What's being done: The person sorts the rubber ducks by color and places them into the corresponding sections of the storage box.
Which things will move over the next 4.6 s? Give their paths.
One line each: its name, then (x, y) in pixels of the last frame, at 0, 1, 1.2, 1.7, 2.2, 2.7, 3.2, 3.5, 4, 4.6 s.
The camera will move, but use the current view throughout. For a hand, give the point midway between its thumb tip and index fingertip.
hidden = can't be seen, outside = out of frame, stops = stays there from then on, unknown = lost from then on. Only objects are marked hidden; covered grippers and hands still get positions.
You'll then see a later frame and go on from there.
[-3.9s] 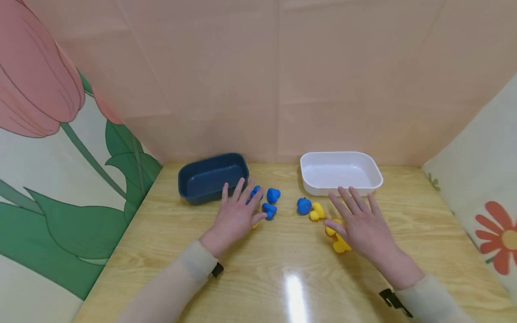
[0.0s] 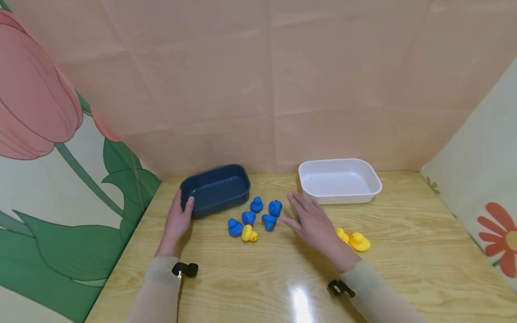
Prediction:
dark blue plastic tray: (215, 190) (232, 186) (236, 185) (245, 184) (252, 183) stops
blue rubber duck: (304, 216) (304, 216) (304, 216) (304, 216) (304, 216) (304, 216) (302, 215) (302, 214) (300, 210) (298, 202)
left hand: (194, 193) (211, 187) (215, 185) (223, 182) (230, 180) (229, 184) (233, 184) stops
right hand: (295, 208) (310, 212) (311, 213) (313, 214) (314, 214) (312, 215) (310, 215) (310, 215) (310, 211) (307, 202)

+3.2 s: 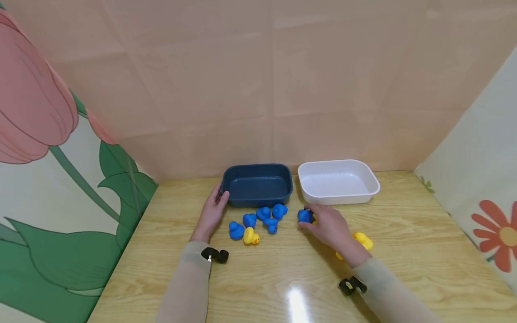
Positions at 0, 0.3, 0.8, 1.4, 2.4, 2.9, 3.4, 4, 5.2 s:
blue rubber duck: (305, 216) (304, 216) (302, 212) (300, 203) (287, 182) (283, 174) (279, 171) (276, 183) (276, 183)
right hand: (312, 216) (312, 216) (311, 212) (309, 203) (298, 183) (293, 175) (288, 172) (287, 172) (295, 190)

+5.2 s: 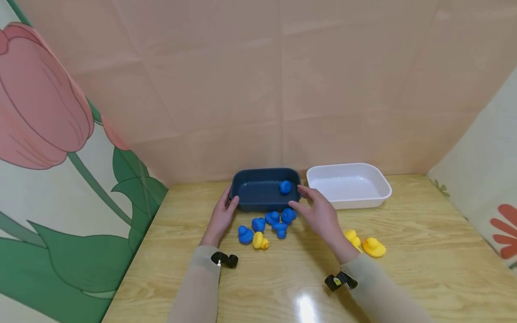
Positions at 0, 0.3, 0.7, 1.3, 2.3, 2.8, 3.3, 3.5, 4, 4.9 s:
blue rubber duck: (288, 215) (288, 215) (288, 215) (288, 215) (288, 214) (288, 215) (288, 215) (288, 215) (291, 216) (292, 204)
right hand: (304, 194) (303, 201) (302, 208) (302, 212) (300, 213) (299, 214) (298, 214) (299, 215) (301, 215) (305, 204)

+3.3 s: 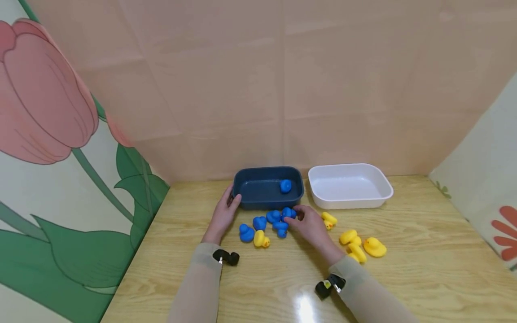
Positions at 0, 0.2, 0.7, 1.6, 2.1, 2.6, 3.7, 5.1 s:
blue rubber duck: (289, 214) (289, 214) (292, 215) (293, 203) (293, 193) (295, 185) (279, 196) (279, 196)
right hand: (299, 213) (300, 214) (302, 214) (306, 203) (305, 193) (307, 186) (304, 187) (294, 214)

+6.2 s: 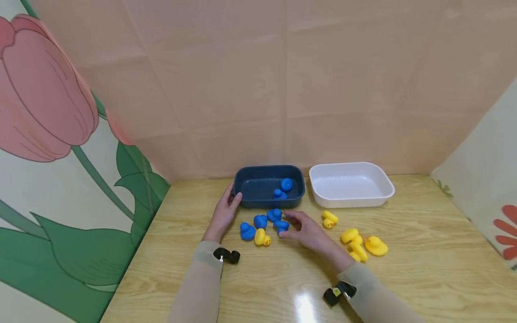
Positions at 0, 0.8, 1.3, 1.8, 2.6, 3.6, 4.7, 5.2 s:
blue rubber duck: (282, 227) (281, 226) (281, 227) (282, 226) (281, 227) (285, 228) (291, 195) (295, 180)
right hand: (292, 222) (291, 223) (291, 223) (291, 223) (290, 225) (293, 227) (300, 195) (303, 181)

